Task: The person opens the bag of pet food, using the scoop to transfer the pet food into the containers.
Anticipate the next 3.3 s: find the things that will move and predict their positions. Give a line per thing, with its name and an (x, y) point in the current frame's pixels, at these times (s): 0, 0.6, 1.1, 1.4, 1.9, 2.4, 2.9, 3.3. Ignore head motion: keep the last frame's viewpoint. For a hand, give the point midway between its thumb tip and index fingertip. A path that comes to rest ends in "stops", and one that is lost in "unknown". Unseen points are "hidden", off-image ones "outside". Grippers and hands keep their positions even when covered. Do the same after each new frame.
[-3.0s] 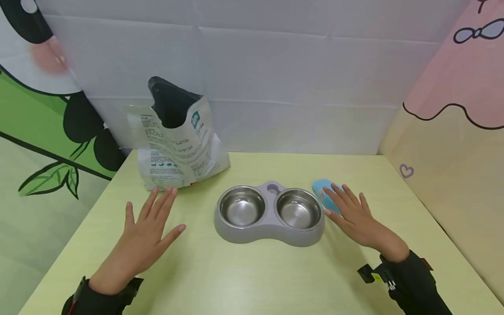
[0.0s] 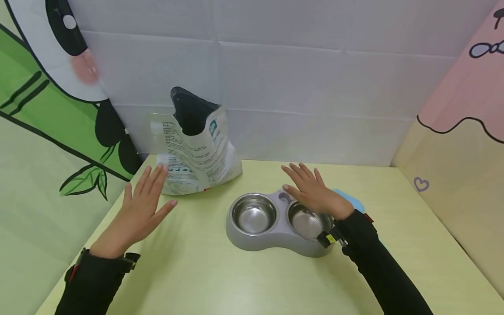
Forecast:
left hand: (167, 184) (164, 177) (159, 172) (157, 169) (151, 162) (149, 153) (140, 144) (143, 134)
right hand: (277, 176) (269, 170) (264, 161) (262, 155) (260, 141) unknown

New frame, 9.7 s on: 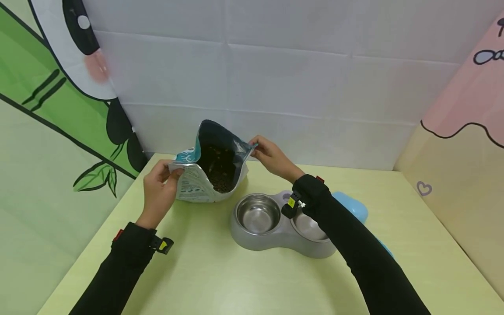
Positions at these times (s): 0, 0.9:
left hand: (175, 167) (176, 177)

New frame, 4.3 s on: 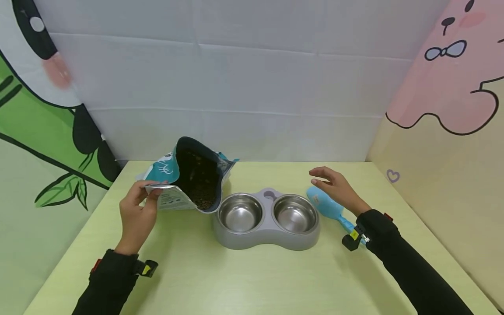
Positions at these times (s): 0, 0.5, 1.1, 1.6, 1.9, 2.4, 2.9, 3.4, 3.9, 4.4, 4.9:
right hand: (304, 177) (313, 181) (324, 187) (332, 194) (336, 200) (340, 212) (339, 219) (337, 224) (340, 223) (341, 222) (342, 216)

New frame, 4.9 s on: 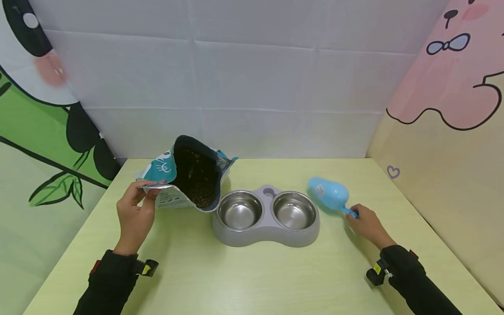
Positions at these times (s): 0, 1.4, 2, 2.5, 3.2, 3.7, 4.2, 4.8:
light blue plastic scoop: (333, 196) (331, 181) (318, 182) (312, 181) (304, 181) (303, 181) (299, 179) (291, 179)
right hand: (341, 213) (336, 201) (327, 203) (323, 203) (319, 203) (318, 204) (317, 203) (310, 201)

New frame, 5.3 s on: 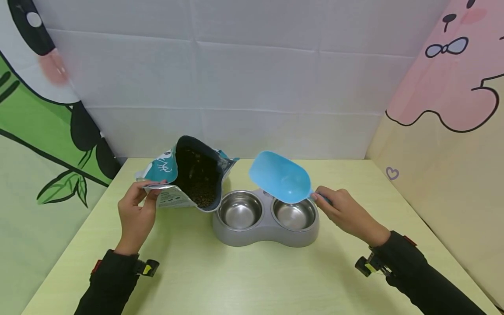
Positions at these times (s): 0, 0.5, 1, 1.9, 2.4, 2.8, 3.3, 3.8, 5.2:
light blue plastic scoop: (285, 179) (277, 181) (267, 182) (252, 175) (240, 176) (227, 173) (214, 169) (216, 170) (215, 193)
right hand: (306, 202) (301, 204) (295, 203) (280, 191) (271, 192) (258, 186) (240, 177) (234, 171) (209, 178)

